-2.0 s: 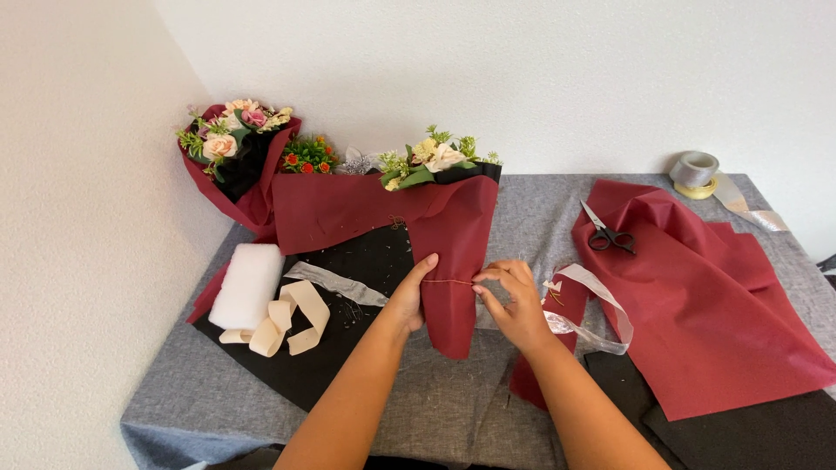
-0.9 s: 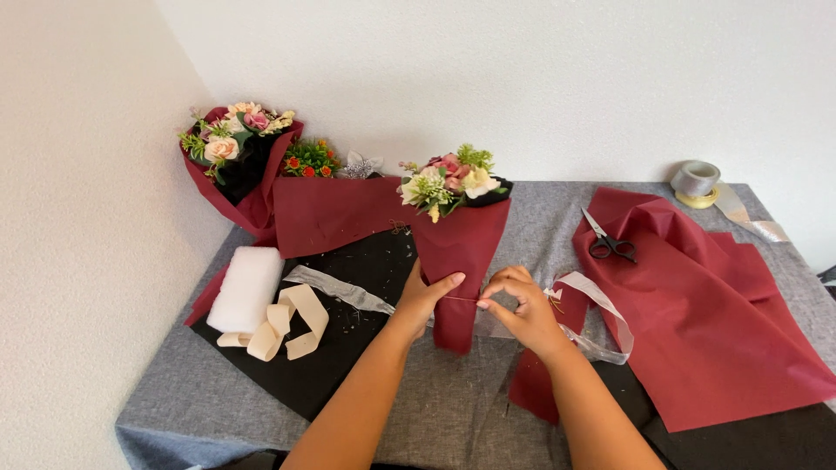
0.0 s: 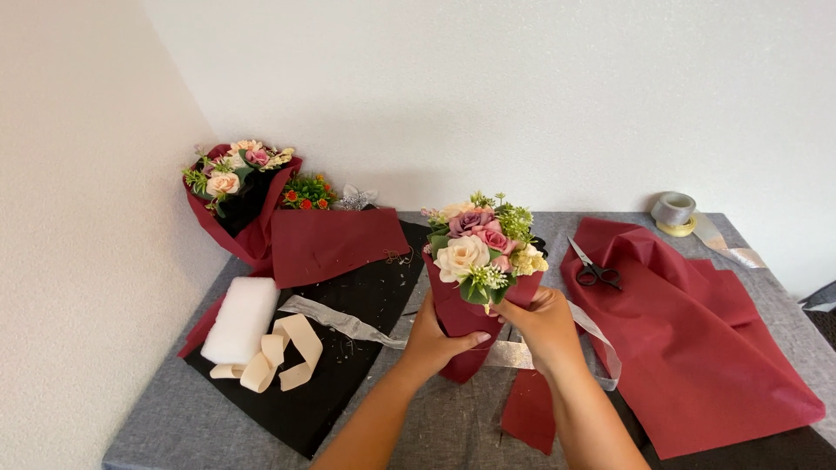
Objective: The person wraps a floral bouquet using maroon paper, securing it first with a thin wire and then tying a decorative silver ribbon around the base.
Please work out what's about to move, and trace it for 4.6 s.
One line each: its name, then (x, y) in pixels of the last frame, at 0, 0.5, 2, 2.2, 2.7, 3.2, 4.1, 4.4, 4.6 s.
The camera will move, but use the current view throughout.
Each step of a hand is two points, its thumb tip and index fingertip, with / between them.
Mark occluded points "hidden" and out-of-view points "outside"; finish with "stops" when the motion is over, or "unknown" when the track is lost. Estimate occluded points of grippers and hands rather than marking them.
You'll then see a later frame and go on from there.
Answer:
flower bouquet in maroon paper cone: (477, 287) (465, 291) (463, 295) (468, 294) (399, 303) (409, 322) (480, 295) (491, 300) (485, 286)
thin gold wire band: (471, 344) (472, 348) hidden hidden (394, 367) (398, 405) (475, 349) (491, 334) (495, 308)
left hand: (487, 342)/(455, 287) (484, 327)/(451, 288) (470, 344)/(424, 292) (476, 336)/(454, 287) (399, 311)/(440, 319) (441, 354)/(454, 372) (476, 319)/(484, 306) (494, 317)/(475, 300) (492, 292)/(470, 299)
right hand: (486, 296)/(490, 298) (510, 291)/(506, 285) (478, 349)/(481, 301) (457, 354)/(490, 294) (515, 309)/(501, 300) (470, 303)/(457, 294) (524, 310)/(522, 289) (504, 326)/(515, 293) (530, 324)/(521, 316)

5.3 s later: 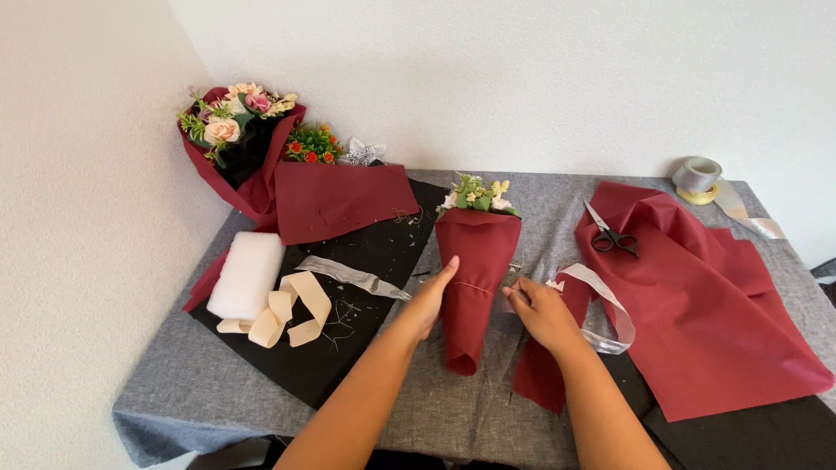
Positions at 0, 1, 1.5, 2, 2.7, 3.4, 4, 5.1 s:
length of sheer silver ribbon: (509, 302) (463, 358) hidden (498, 334) (507, 276) (500, 192) (465, 190) (498, 189)
left hand: (456, 257)/(454, 273) (384, 292)/(364, 295) (346, 253)/(362, 253) (381, 203)/(400, 211) (455, 230)/(463, 193) (450, 177)/(452, 179) (464, 181)/(464, 181) (469, 232)/(480, 180)
right hand: (506, 294)/(512, 304) (582, 317)/(633, 322) (629, 295)/(662, 316) (624, 227)/(581, 263) (561, 234)/(545, 214) (513, 204)/(506, 200) (539, 180)/(531, 179) (487, 194)/(498, 199)

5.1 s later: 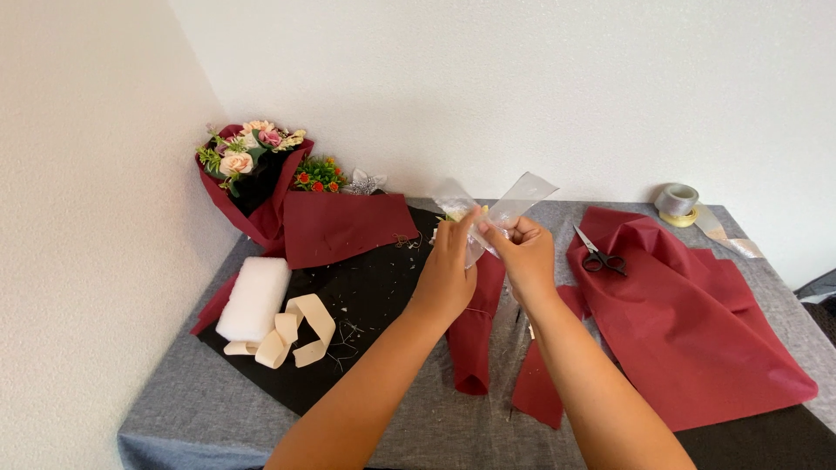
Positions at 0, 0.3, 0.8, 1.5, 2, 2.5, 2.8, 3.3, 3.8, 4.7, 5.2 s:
length of sheer silver ribbon: (483, 230) (481, 249) (482, 243) (479, 307) (468, 316) (467, 308) (466, 311) (464, 322) (460, 325) (461, 327) (466, 330)
left hand: (464, 264)/(473, 214) (470, 249)/(472, 254) (466, 239)/(466, 242) (358, 275)/(366, 290) (320, 310)/(327, 316) (449, 317)/(443, 305) (449, 319)/(444, 317) (446, 324)/(444, 322) (429, 325)/(428, 329) (436, 345)/(432, 344) (441, 339)/(436, 346)
right hand: (481, 226)/(491, 231) (475, 232)/(486, 239) (499, 225)/(495, 240) (574, 309)/(572, 327) (571, 325)/(585, 333) (497, 301)/(506, 298) (484, 310)/(487, 324) (487, 315)/(496, 332) (493, 308)/(487, 326) (497, 330)/(496, 338) (469, 344)/(475, 341)

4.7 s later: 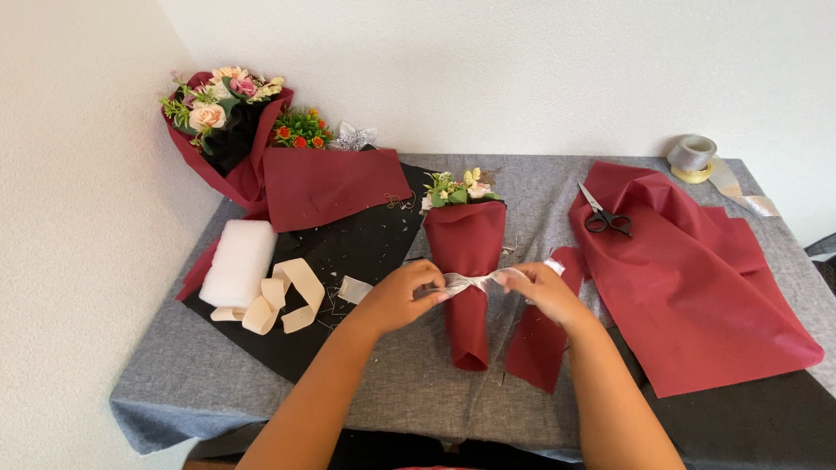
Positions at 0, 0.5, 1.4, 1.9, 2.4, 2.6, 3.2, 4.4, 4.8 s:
length of sheer silver ribbon: (470, 281) (475, 284) (470, 286) (473, 280) (474, 288) (474, 287) (475, 283) (466, 260) (470, 252)
left hand: (445, 298)/(441, 298) (451, 293)/(445, 300) (420, 306)/(415, 302) (446, 257)/(442, 276) (449, 257)/(453, 250) (449, 255)/(451, 245) (454, 253)/(459, 233) (457, 248)/(472, 238) (467, 263)/(464, 236)
right hand: (506, 283)/(505, 291) (478, 298)/(484, 294) (518, 278)/(528, 292) (513, 260)/(505, 278) (507, 260)/(502, 259) (508, 256)/(501, 255) (498, 261)/(492, 249) (470, 265)/(487, 256) (485, 250)/(483, 249)

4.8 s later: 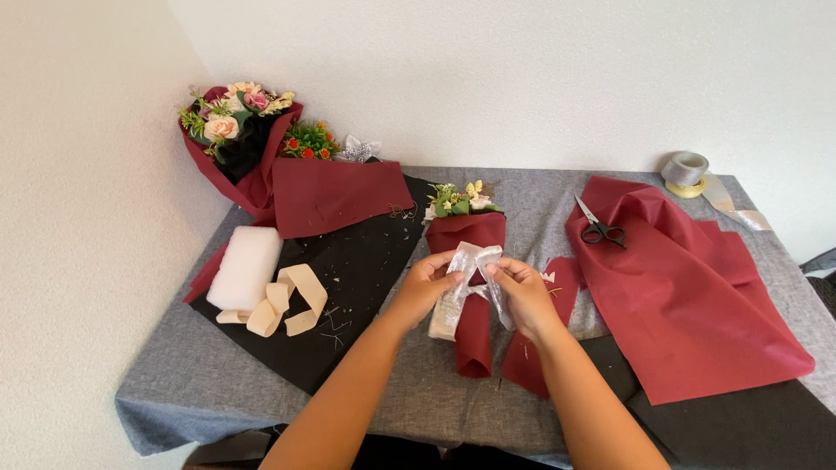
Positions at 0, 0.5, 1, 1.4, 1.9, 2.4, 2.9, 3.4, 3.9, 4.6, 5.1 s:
length of sheer silver ribbon: (470, 266) (467, 276) (473, 278) (474, 274) (478, 274) (476, 284) (473, 291) (470, 293) (475, 284) (467, 295) (466, 297)
left hand: (466, 276)/(464, 251) (468, 279)/(474, 252) (476, 296)/(482, 263) (463, 296)/(462, 257) (470, 297)/(462, 272) (467, 291)/(472, 282) (463, 293)/(464, 272) (467, 301)/(470, 292) (468, 293)/(464, 290) (428, 289)/(427, 301) (419, 291)/(419, 306)
right hand: (484, 264)/(483, 264) (470, 281)/(471, 277) (466, 274)/(471, 270) (466, 275)/(482, 285) (473, 275)/(483, 279) (473, 277)/(485, 281) (465, 279)/(477, 283) (467, 278)/(479, 282) (491, 270)/(491, 291) (510, 297)/(508, 313) (522, 296)/(519, 311)

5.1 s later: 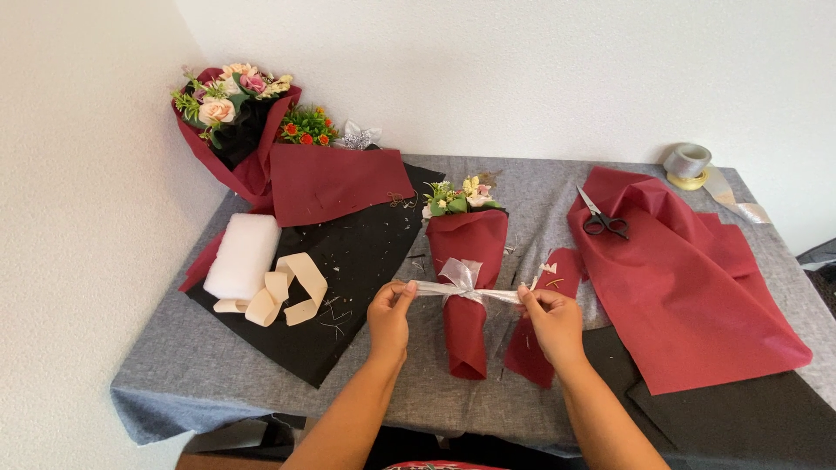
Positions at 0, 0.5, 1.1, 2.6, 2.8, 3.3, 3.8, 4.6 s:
left hand: (417, 284)/(416, 299) (419, 290)/(422, 278) (455, 291)/(463, 284) (457, 285)/(455, 289) (449, 275)/(446, 285) (438, 282)/(419, 258) (469, 306)/(465, 299) (429, 293)/(427, 301)
right hand: (521, 289)/(518, 305) (523, 270)/(520, 272) (473, 273)/(475, 270) (470, 305)/(465, 289) (467, 301)/(466, 287) (480, 288)/(466, 275) (500, 299)/(487, 285) (511, 310)/(498, 306)

